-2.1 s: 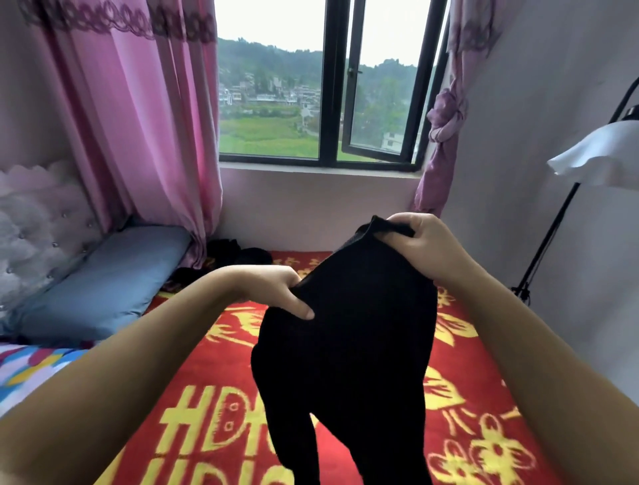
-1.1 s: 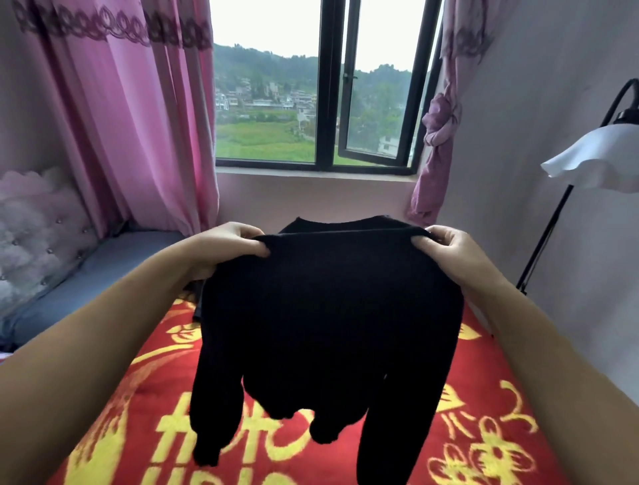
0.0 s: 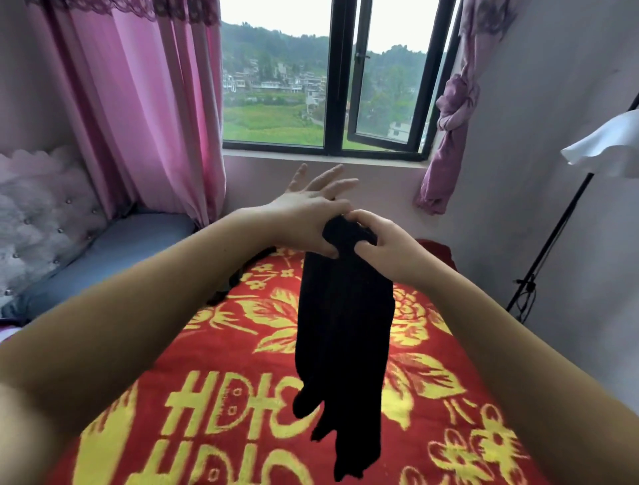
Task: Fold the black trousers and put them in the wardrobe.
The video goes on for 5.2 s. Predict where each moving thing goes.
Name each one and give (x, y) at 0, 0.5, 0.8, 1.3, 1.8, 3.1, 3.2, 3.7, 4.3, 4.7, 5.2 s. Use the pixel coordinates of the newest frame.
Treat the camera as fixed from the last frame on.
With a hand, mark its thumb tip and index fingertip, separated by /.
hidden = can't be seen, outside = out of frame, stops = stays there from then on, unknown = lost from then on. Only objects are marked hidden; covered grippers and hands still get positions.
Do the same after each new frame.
black long-sleeved top with beaded trim: (345, 335) (338, 359) (343, 359) (372, 299) (313, 421) (314, 427) (315, 427) (311, 434) (299, 422) (302, 414) (315, 426)
left hand: (334, 252)/(355, 216) (345, 246)/(349, 245) (305, 274)/(317, 272) (313, 252)/(314, 244) outside outside outside outside (294, 470)/(298, 464) (251, 464)/(234, 449) outside
right hand: (355, 242)/(337, 219) (389, 320)/(370, 303) (397, 338)/(384, 328) (405, 285)/(397, 272) outside (426, 413)/(423, 408) (422, 404)/(421, 400) (440, 412)/(445, 409) (316, 366)/(325, 351) (317, 430)/(338, 415) outside

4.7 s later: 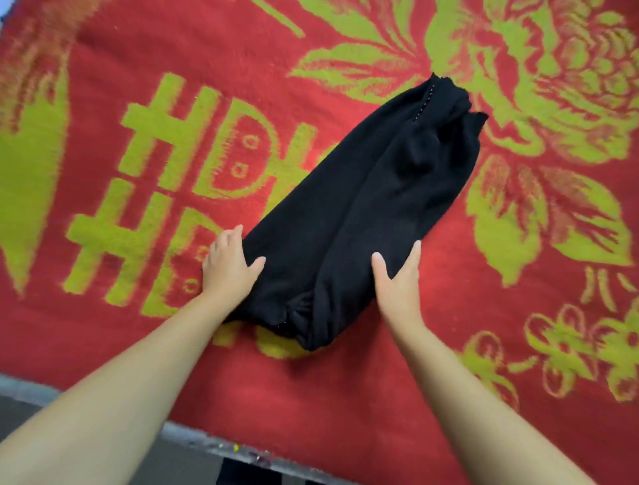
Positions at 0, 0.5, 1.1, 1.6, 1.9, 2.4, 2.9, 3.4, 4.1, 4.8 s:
black long-sleeved top with beaded trim: (354, 215) (377, 252) (383, 288) (387, 290) (379, 289) (393, 263) (396, 253) (389, 249) (389, 325) (400, 260)
left hand: (261, 255)/(239, 225) (297, 343)/(305, 339) (419, 321)/(433, 285) (350, 332)/(395, 322) (268, 364)/(324, 381) (327, 290)/(338, 287) (391, 338)/(402, 279) (329, 337)/(364, 276) (309, 334)/(321, 342) (398, 255)/(397, 219)
right hand: (375, 254)/(417, 240) (403, 346)/(405, 343) (377, 350)/(401, 314) (383, 433)/(371, 381) (400, 432)/(362, 397) (438, 326)/(453, 293) (437, 306)/(453, 278) (384, 351)/(401, 284) (427, 386)/(401, 357) (408, 257)/(424, 228)

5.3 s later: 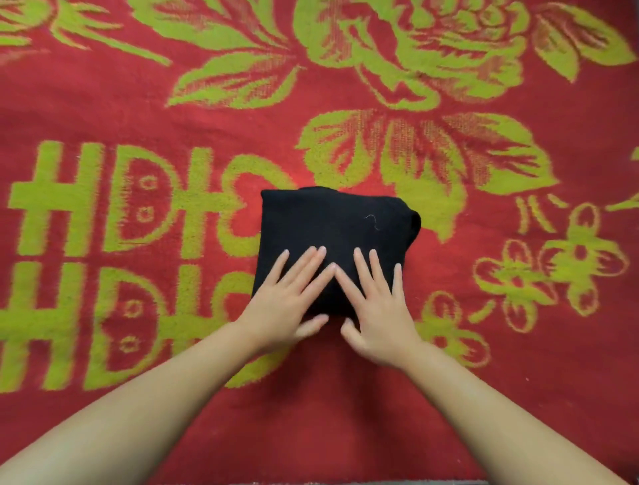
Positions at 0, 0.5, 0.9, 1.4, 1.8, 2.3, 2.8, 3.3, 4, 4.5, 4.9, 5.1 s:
black long-sleeved top with beaded trim: (335, 245) (332, 237) (245, 255) hidden hidden hidden hidden hidden outside outside stops
left hand: (323, 312)/(329, 261) (294, 263)/(322, 228) (206, 297)/(243, 238) unknown
right hand: (347, 318)/(339, 264) (360, 268)/(338, 229) (333, 257)/(285, 203) unknown

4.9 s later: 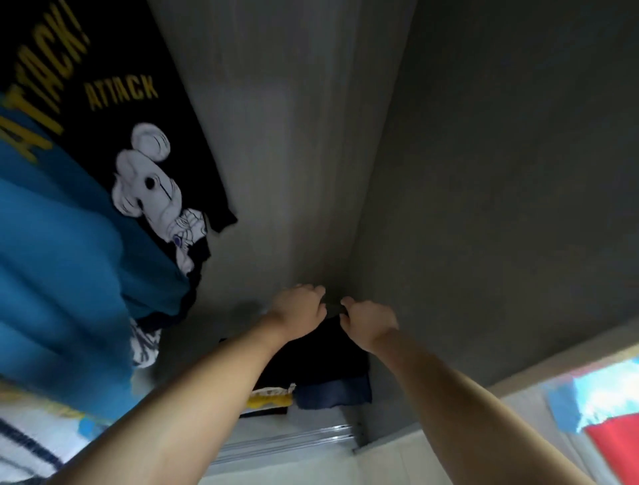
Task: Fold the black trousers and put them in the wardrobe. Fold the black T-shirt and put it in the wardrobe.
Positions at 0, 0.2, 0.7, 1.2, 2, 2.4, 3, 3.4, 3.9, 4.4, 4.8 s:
left hand: (322, 299)/(321, 288) (333, 294)/(332, 276) (505, 457)/(484, 440) outside outside outside outside outside outside outside outside
right hand: (340, 309)/(343, 298) (353, 314)/(354, 295) outside/(538, 445) outside outside outside outside outside outside outside outside

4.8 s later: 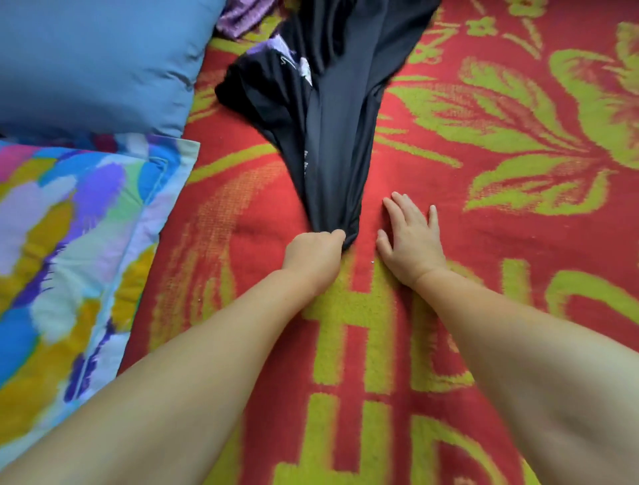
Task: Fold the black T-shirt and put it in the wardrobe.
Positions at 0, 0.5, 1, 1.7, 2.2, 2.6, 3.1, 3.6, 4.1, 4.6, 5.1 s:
black T-shirt with colourful print: (329, 90) hidden hidden hidden hidden outside outside outside outside outside hidden
left hand: (323, 247)/(332, 243) (351, 363)/(345, 319) unknown
right hand: (380, 232)/(386, 197) (371, 323)/(357, 331) unknown

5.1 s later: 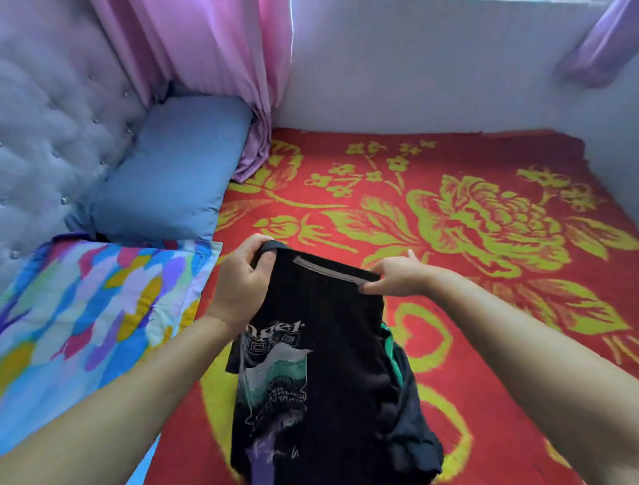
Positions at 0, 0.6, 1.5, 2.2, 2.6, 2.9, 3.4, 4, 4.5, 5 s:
black T-shirt with colourful print: (319, 370) (280, 256) outside outside hidden outside outside outside (532, 204) (435, 300)
left hand: (272, 248)/(281, 249) (111, 72)/(112, 101) unknown
right hand: (356, 283)/(377, 290) (563, 19)/(564, 30) unknown

